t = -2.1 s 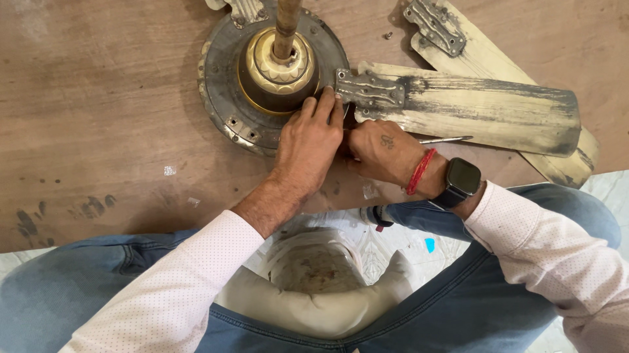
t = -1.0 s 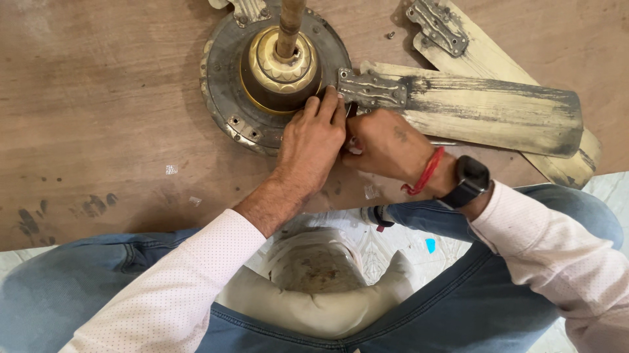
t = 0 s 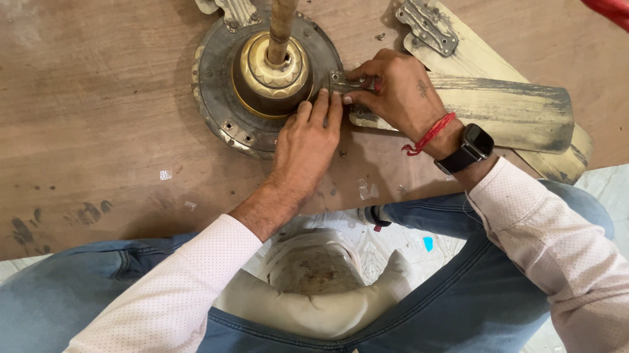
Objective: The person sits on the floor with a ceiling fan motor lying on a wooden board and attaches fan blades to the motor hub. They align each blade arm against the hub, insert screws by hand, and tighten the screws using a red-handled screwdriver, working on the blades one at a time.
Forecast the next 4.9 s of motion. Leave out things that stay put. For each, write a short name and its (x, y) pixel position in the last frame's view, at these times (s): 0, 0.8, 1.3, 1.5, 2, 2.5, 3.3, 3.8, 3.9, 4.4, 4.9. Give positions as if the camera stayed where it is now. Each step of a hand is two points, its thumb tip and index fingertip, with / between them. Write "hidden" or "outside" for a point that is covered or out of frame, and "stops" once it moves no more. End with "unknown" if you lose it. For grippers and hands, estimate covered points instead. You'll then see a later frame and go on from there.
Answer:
red-handled screwdriver: (378, 85) (374, 89) (371, 93) stops
left hand: (323, 131)/(332, 92) (315, 140)/(320, 117) (315, 139)/(321, 115) (315, 137)/(322, 111) (316, 137)/(323, 111) (314, 138)/(322, 113) (317, 137)/(323, 113) (313, 140)/(323, 110) (313, 139)/(322, 110) (317, 132)/(324, 101) (317, 136)/(325, 103)
right hand: (349, 99)/(349, 74) (344, 106)/(348, 77) stops

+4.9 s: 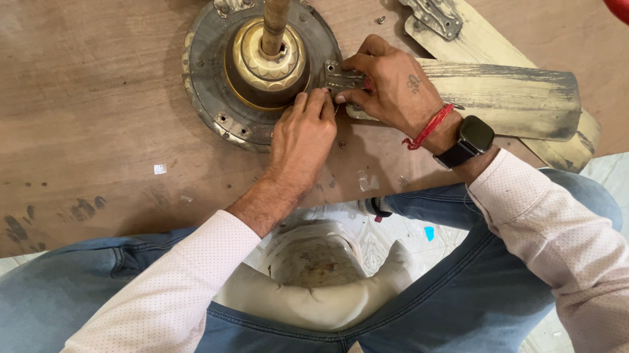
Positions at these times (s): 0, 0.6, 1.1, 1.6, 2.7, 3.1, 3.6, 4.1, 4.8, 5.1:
red-handled screwdriver: (369, 84) (367, 83) (367, 85) (364, 86) (364, 86) (364, 85) (364, 86) (365, 82) (374, 59) (370, 60)
left hand: (315, 128)/(323, 94) (310, 138)/(321, 100) (312, 131)/(323, 95) (313, 131)/(323, 99) (315, 127)/(323, 101) (317, 128)/(324, 100) (316, 128)/(323, 102) stops
right hand: (341, 100)/(345, 66) (339, 99)/(344, 64) (339, 99)/(345, 64) (340, 96)/(340, 57) (342, 97)/(340, 60) (341, 96)/(339, 59) (340, 96)/(340, 58) (339, 93)/(338, 62) (344, 64)/(341, 47) (342, 60)/(336, 47)

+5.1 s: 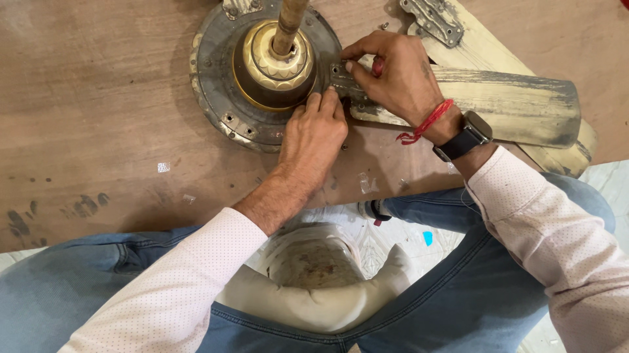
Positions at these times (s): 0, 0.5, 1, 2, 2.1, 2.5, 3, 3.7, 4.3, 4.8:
red-handled screwdriver: (377, 66) (372, 71) (372, 74) (370, 70) (370, 71) (370, 73) (371, 70) (418, 51) (404, 40) (386, 35)
small metal screw: (343, 60) (336, 69) (335, 70) (335, 67) (335, 68) (338, 67) (335, 67) (334, 70) stops
right hand: (351, 64)/(345, 52) (344, 74)/(340, 60) (347, 75)/(339, 62) (336, 72)/(345, 62) (336, 71)/(344, 59) (344, 73)/(339, 58) (337, 71)/(346, 61) (373, 28)/(376, 25) (434, 8)/outside (408, 19)/(411, 0)

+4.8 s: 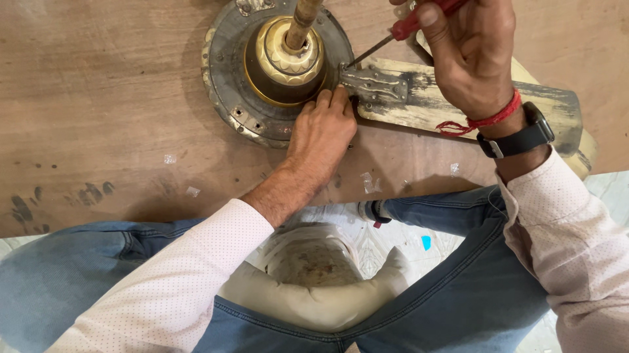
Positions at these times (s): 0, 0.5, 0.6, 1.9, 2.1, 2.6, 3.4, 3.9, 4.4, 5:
red-handled screwdriver: (403, 29) (399, 30) (398, 30) (381, 35) (381, 35) (385, 32) (395, 46) (396, 45) (399, 48) (391, 57)
right hand: (427, 14)/outside (416, 19)/(416, 5) (414, 19)/(417, 8) (395, 22)/(420, 2) (403, 22)/(422, 1) (407, 14)/outside (398, 33)/(442, 15) (405, 29)/(446, 17) (408, 30)/(456, 25) (394, 56)/(429, 38)

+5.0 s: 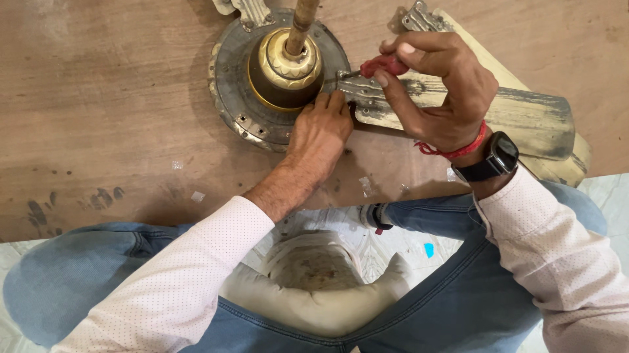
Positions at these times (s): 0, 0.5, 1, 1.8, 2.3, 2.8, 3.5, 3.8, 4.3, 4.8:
red-handled screwdriver: (374, 68) (374, 67) (373, 61) (375, 63) (379, 63) (385, 69) (376, 58) (374, 54) (381, 51) (384, 52)
left hand: (332, 136)/(335, 123) (327, 138)/(332, 118) (330, 134)/(336, 99) stops
right hand: (378, 67)/(404, 49) (377, 78)/(409, 64) (381, 60)/(410, 38) (376, 66)/(413, 47) (397, 61)/(428, 42) (407, 71)/(442, 55) (382, 57)/(413, 33) (387, 48)/(411, 32) (403, 39)/(432, 23) (406, 36)/(438, 20)

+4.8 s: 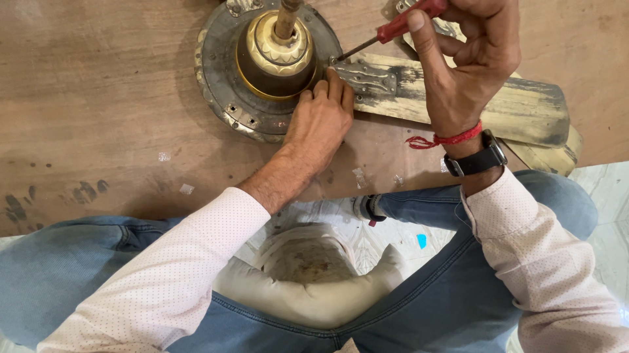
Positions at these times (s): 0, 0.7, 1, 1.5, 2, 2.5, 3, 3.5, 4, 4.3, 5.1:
red-handled screwdriver: (389, 32) (384, 33) (385, 29) (386, 27) (381, 37) (374, 42) (373, 45) (376, 36) (376, 31) stops
left hand: (323, 131)/(335, 84) (325, 123)/(335, 81) (323, 128)/(336, 82) (322, 130)/(336, 82) (326, 124)/(335, 83) stops
right hand: (413, 16)/outside (410, 25)/(436, 13) (414, 10)/(436, 0) (423, 9)/outside (403, 23)/(431, 7) (390, 39)/(421, 17) (389, 37)/(417, 23) (402, 23)/(425, 12) (410, 19)/(430, 8) (418, 24)/(427, 8) (411, 10)/outside

